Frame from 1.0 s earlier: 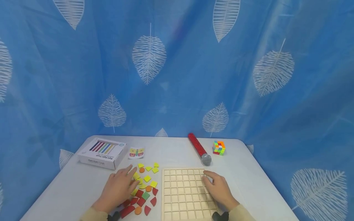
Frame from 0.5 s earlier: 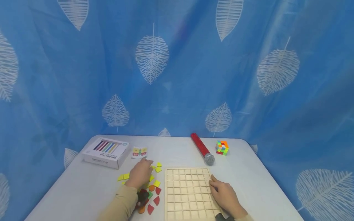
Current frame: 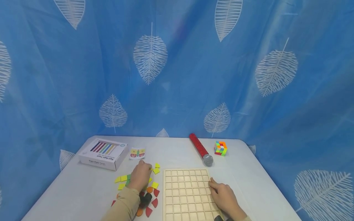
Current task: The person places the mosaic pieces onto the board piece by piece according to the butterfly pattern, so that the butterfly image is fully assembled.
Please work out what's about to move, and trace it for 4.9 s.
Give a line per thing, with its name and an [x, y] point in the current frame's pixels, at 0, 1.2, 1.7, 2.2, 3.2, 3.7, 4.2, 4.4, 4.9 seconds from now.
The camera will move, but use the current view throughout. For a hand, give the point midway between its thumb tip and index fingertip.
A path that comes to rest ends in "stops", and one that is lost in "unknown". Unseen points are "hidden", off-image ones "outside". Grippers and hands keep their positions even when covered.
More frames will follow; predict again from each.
yellow mosaic tile: [151, 169] [161, 174] [168, 178] stops
yellow mosaic tile: [156, 171] [156, 171] [156, 171] [156, 171] [156, 171] [158, 170] [159, 171] [161, 171] [174, 177]
left hand: [152, 171] [160, 173] [167, 177] [168, 179] [154, 166] [157, 173] [158, 171] [161, 170] [173, 177]

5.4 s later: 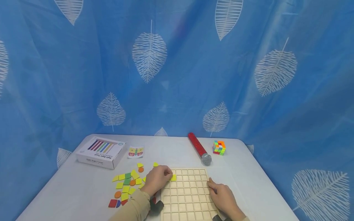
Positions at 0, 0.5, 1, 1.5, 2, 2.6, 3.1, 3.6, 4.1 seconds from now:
yellow mosaic tile: [140, 165] [140, 165] [140, 165] [140, 165] [143, 162] [154, 163] [172, 173] [178, 177] [179, 178]
left hand: [172, 177] [170, 175] [142, 164] [140, 167] [142, 163] [153, 163] [171, 172] [178, 176] [178, 177]

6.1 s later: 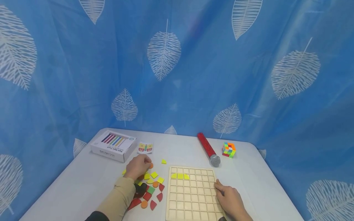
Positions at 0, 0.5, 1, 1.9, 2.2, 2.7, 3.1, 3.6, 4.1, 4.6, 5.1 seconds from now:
orange round mosaic tile: [151, 166] [151, 166] [169, 169] [192, 177] stops
yellow mosaic tile: [164, 162] [164, 162] [164, 162] [164, 162] [164, 162] [164, 162] [164, 162] [164, 162] [164, 162] [165, 165] [176, 167]
left hand: [151, 165] [152, 165] [170, 168] [193, 176] [194, 177] [194, 179] [190, 175] [166, 159] [165, 164] [164, 164] [177, 167]

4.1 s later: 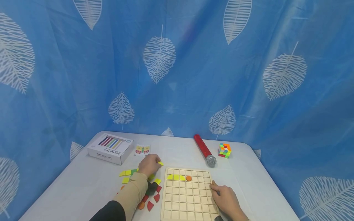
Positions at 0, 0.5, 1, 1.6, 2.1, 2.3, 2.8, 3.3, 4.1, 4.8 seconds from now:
yellow mosaic tile: [161, 163] [161, 166] [172, 168] [192, 174] [197, 178] stops
left hand: [162, 165] [161, 165] [173, 167] [190, 177] [194, 179] [194, 180] [195, 179] [195, 179] [152, 175] [151, 177]

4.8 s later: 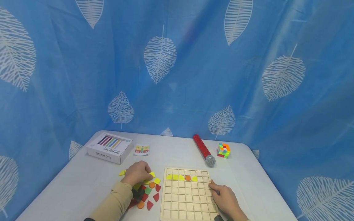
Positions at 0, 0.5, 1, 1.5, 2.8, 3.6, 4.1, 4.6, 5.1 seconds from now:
yellow mosaic tile: [152, 174] [156, 172] [176, 172] [196, 175] [200, 178] stops
yellow mosaic tile: [122, 173] [122, 173] [122, 173] [122, 173] [122, 173] [122, 172] [123, 172] [124, 170] [157, 170]
left hand: [151, 177] [156, 171] [176, 170] [195, 175] [177, 170] [121, 173] [122, 176] [123, 172] [157, 169]

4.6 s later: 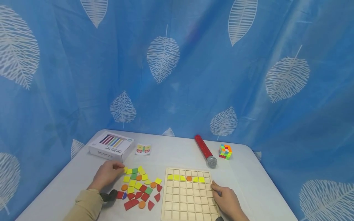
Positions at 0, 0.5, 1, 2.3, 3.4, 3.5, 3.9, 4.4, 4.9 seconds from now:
yellow mosaic tile: [126, 169] [158, 170] [191, 169] [208, 181] stops
yellow mosaic tile: [129, 171] [129, 171] [129, 171] [129, 171] [129, 171] [129, 171] [130, 171] [158, 178] [169, 181]
left hand: [124, 171] [158, 169] [191, 169] [208, 181] [128, 170] [128, 172] [128, 173] [157, 176] [169, 180]

